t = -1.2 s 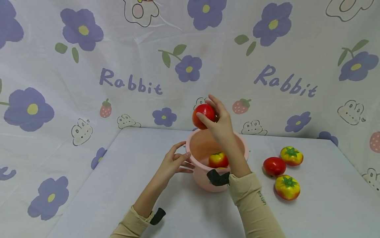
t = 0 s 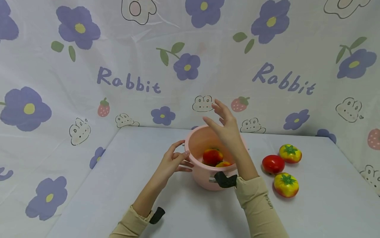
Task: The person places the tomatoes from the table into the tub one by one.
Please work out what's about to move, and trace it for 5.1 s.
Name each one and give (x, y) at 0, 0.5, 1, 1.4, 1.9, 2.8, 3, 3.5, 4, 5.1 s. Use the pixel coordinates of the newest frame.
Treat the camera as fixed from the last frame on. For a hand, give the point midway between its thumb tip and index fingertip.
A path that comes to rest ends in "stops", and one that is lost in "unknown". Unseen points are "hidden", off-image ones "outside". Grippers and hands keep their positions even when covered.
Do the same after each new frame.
red tomato: (273, 165) (273, 165) (273, 165) (273, 165) (273, 165) (273, 165) (273, 165) (273, 165) (273, 162) (275, 156)
right hand: (211, 110) (222, 111) (237, 114) (246, 116) (259, 123) unknown

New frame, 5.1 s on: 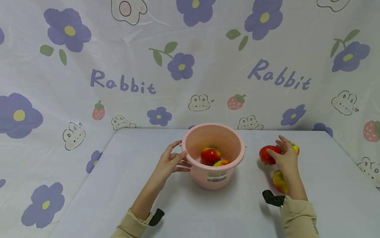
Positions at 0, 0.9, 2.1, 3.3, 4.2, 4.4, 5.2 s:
red tomato: (270, 155) (265, 135) (234, 119) (202, 128) (200, 152) stops
right hand: (270, 139) (266, 121) (236, 107) (204, 116) (207, 118) (212, 118) (236, 125)

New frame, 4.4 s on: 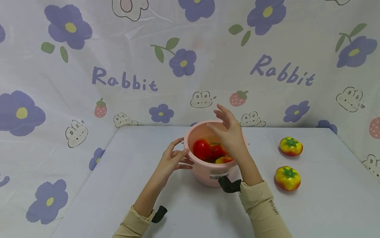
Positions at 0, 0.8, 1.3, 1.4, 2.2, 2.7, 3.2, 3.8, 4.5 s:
yellow-red tomato with green stem: (287, 178) (287, 178) (287, 178) (287, 178) (287, 178) (287, 178) (287, 173) (286, 167) (272, 139)
right hand: (214, 115) (238, 122) (258, 130) (262, 132) (285, 147) (286, 156) unknown

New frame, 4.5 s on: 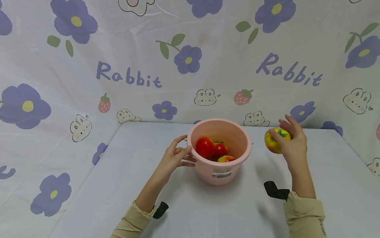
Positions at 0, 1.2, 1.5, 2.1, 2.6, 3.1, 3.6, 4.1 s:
yellow-red tomato with green stem: (277, 140) (230, 117) (221, 120) (214, 121) (220, 153) stops
right hand: (275, 121) (228, 101) (220, 103) (214, 106) (215, 105) unknown

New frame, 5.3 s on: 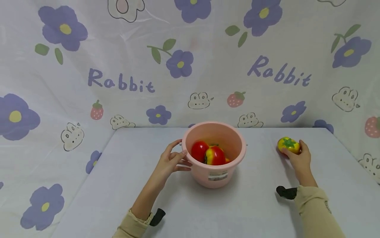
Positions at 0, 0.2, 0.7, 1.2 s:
yellow-red tomato with green stem: (289, 147) (289, 146) (283, 137) (259, 117)
right hand: (287, 141) (288, 142) (281, 133) (262, 114)

